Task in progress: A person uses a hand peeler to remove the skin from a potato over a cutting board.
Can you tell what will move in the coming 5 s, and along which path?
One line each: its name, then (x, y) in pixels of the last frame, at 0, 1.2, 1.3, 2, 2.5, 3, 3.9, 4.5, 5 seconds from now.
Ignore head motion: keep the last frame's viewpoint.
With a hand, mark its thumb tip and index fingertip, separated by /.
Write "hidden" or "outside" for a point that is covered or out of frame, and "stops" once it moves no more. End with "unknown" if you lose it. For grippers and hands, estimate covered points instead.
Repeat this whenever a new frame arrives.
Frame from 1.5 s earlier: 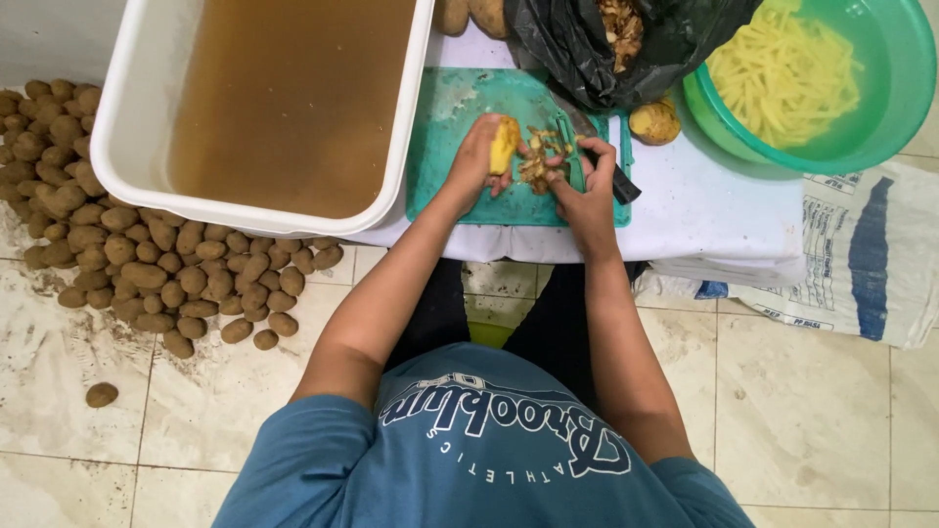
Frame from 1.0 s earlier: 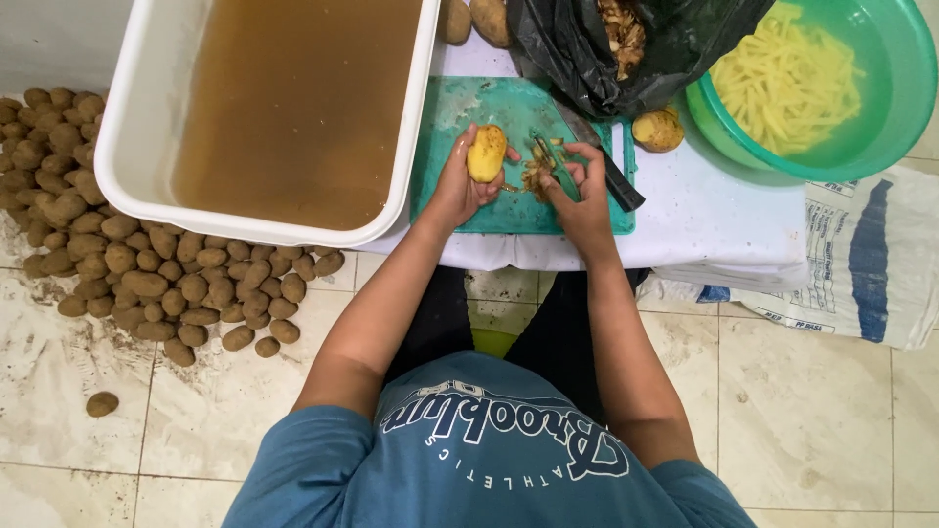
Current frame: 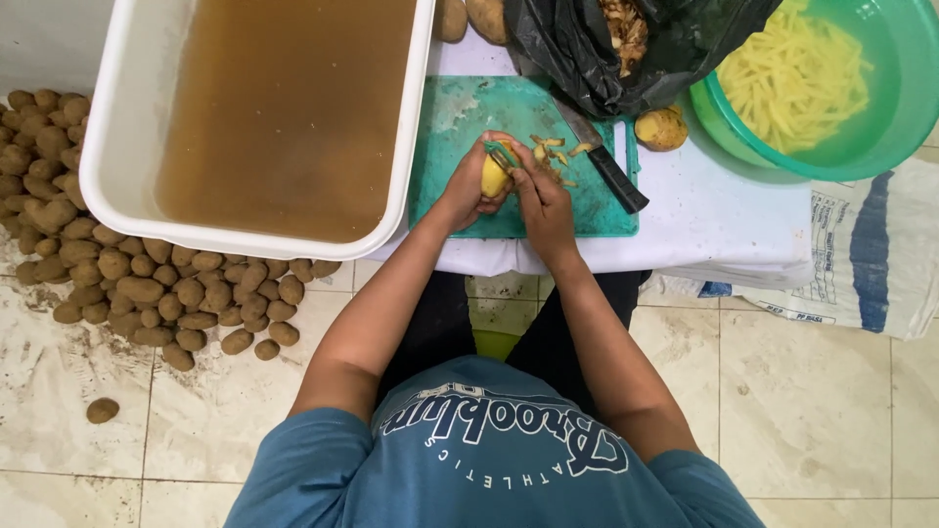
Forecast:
green hand peeler: (506, 160) (509, 169) (510, 169) (530, 172) (551, 157) (547, 152) (502, 168) stops
left hand: (487, 133)/(516, 142) (481, 135)/(521, 148) (483, 135)/(522, 152) (499, 152)/(526, 164) (473, 129)/(516, 151) (465, 126)/(514, 146) (488, 133)/(509, 139) (488, 138)/(511, 140) (483, 129)/(511, 133)
right hand: (518, 171)/(514, 142) (521, 186)/(525, 148) (521, 182)/(524, 143) (545, 171)/(537, 150) (560, 161)/(539, 150) (536, 173)/(541, 154) (515, 179)/(524, 136) stops

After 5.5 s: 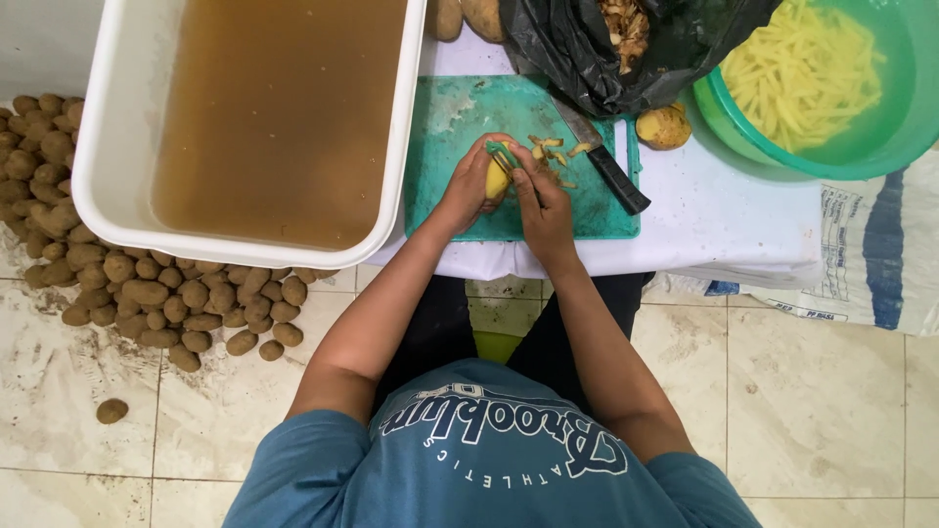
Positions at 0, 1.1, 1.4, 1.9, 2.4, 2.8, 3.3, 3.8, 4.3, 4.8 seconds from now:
green hand peeler: (506, 160) (537, 149) (538, 150) (539, 150) (558, 155) (561, 154) (556, 154) (554, 155) (557, 156) (527, 163)
left hand: (487, 136)/(512, 140) (516, 181)/(528, 161) (515, 184)/(530, 160) (514, 184)/(530, 157) (517, 185)/(533, 160) (512, 180)/(530, 159) (506, 177)/(524, 149) (501, 173)/(520, 146) (504, 177)/(522, 150) (467, 131)/(503, 158)
right hand: (517, 172)/(511, 142) (548, 168)/(543, 149) (548, 168)/(543, 150) (550, 168)/(544, 151) (564, 167)/(554, 148) (560, 167)/(556, 147) (552, 167)/(540, 155) (541, 173)/(537, 151) (543, 173)/(556, 142) (533, 175)/(532, 146)

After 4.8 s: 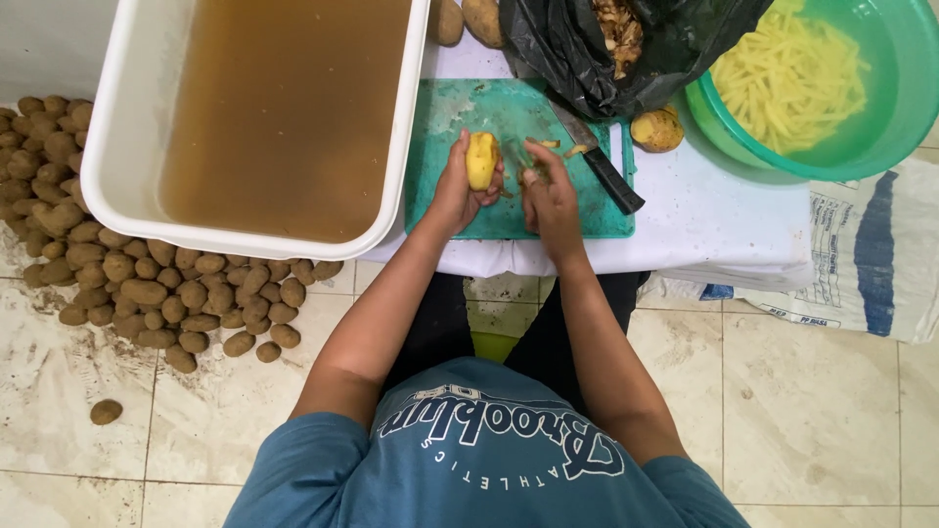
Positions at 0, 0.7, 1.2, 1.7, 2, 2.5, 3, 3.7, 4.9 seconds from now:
partly peeled yellow potato: (481, 160) (496, 170) (495, 165) (491, 166) (495, 171) (500, 176) (499, 174) (508, 183) (485, 158)
green hand peeler: (524, 161) (502, 160) (501, 157) (495, 162) (501, 159) (517, 153) (515, 161) (528, 152) (529, 157)
left hand: (465, 130)/(500, 157) (481, 143)/(505, 141) (480, 141)/(503, 140) (486, 138)/(507, 144) (488, 145)/(507, 144) (501, 146)/(515, 153) (492, 144)/(510, 163) (505, 151)/(524, 158) (478, 136)/(500, 144)
right hand: (529, 173)/(529, 145) (515, 172)/(511, 137) (514, 176)/(515, 137) (507, 179)/(505, 142) (514, 177)/(509, 145) (530, 170)/(531, 149) (529, 179)/(523, 145) (538, 167)/(525, 157) (522, 169)/(540, 143)

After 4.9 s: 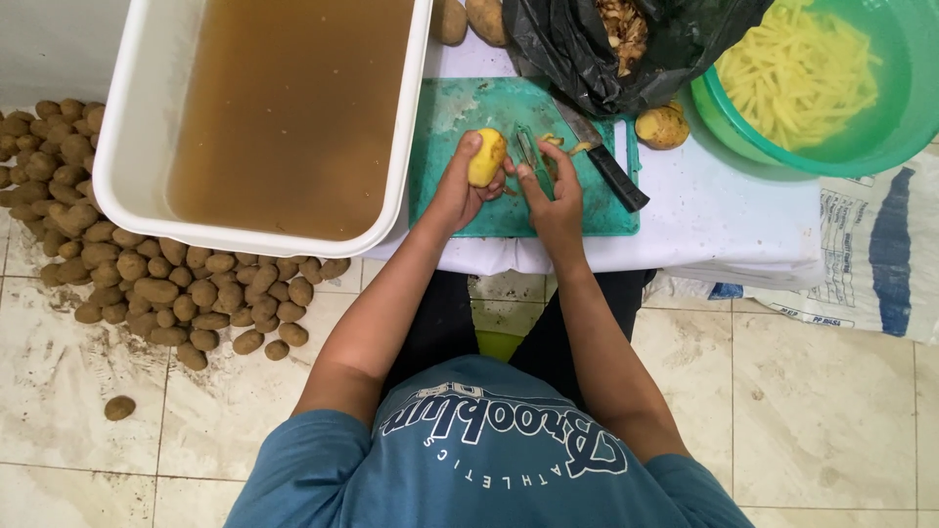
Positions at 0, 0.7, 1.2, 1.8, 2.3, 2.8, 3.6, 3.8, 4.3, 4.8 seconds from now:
partly peeled yellow potato: (486, 157) (493, 164) (495, 166) (503, 168) (504, 172) (509, 172) (494, 162) stops
green hand peeler: (530, 155) (497, 164) (503, 157) (524, 155) (517, 159) (538, 157) (522, 161) (502, 166) (496, 162) (510, 158)
left hand: (479, 134)/(501, 143) (480, 131)/(505, 159) (486, 131)/(507, 150) (492, 134)/(517, 146) (495, 139)/(522, 156) (500, 138)/(528, 154) (480, 135)/(513, 152) (481, 134)/(508, 155) (478, 127)/(508, 159) (484, 131)/(510, 171)
right hand: (522, 167)/(541, 141) (509, 175)/(515, 134) (517, 170)/(514, 141) (537, 170)/(532, 143) (534, 173)/(523, 148) (555, 161)/(539, 147) (547, 167)/(532, 147) (524, 177)/(522, 144) (515, 173)/(514, 140) (525, 168)/(520, 144)

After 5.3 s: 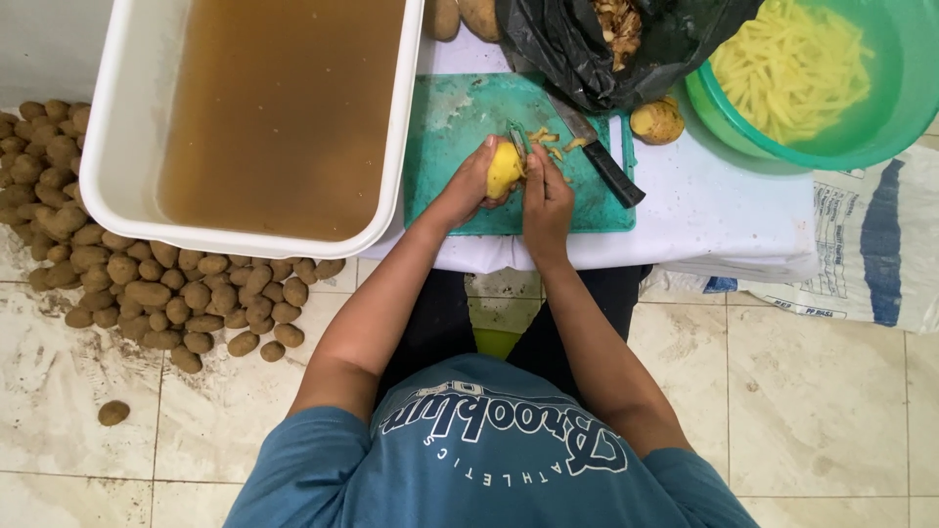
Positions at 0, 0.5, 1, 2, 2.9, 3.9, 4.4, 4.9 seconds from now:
green hand peeler: (519, 147) (517, 160) (538, 154) (501, 159) (527, 146) (540, 142) (538, 145) (564, 135)
left hand: (491, 131)/(517, 156) (491, 143)/(517, 157) (482, 134)/(517, 153) (474, 125)/(506, 126) (491, 134)/(518, 142) (517, 170)/(518, 144) (522, 179)/(527, 155) (516, 168)/(520, 148)
right hand: (535, 159)/(532, 139) (535, 170)/(524, 151) (556, 157)/(537, 148) (517, 168)/(521, 130) (540, 155)/(535, 139) (532, 166)/(545, 147) (524, 168)/(543, 144) (534, 165)/(569, 147)

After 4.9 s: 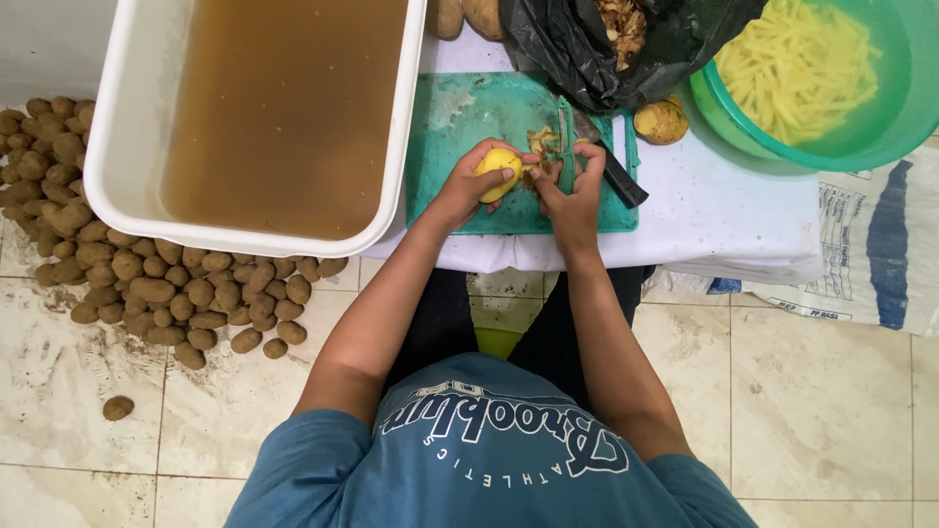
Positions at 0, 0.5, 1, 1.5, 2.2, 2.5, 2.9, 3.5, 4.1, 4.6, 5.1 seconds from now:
partly peeled yellow potato: (499, 170) (498, 169) (503, 168) (503, 167) (503, 164) (501, 165) (501, 167) (509, 169) (507, 173) (513, 177) (516, 179)
green hand peeler: (565, 138) (566, 139) (543, 152) (515, 160) (529, 152) (517, 156) (515, 155) (524, 149) (522, 160) (555, 143) (560, 153)
left hand: (517, 170)/(521, 150) (511, 165)/(515, 152) (486, 139)/(514, 140) (498, 154)/(518, 147) (478, 143)/(509, 141) (482, 143)/(510, 142) (481, 143)/(513, 140) (496, 153)/(512, 147) (503, 169)/(504, 160) (531, 192)/(518, 155) (533, 190)/(522, 155)
right hand: (535, 167)/(570, 149) (552, 179)/(573, 147) (550, 167)/(550, 146) (533, 171)/(524, 150) (538, 170)/(529, 174) (535, 170)/(531, 150) (533, 169)/(522, 140) (539, 165)/(534, 147) (535, 168)/(529, 152) (565, 154)/(546, 149) (543, 163)/(543, 170)

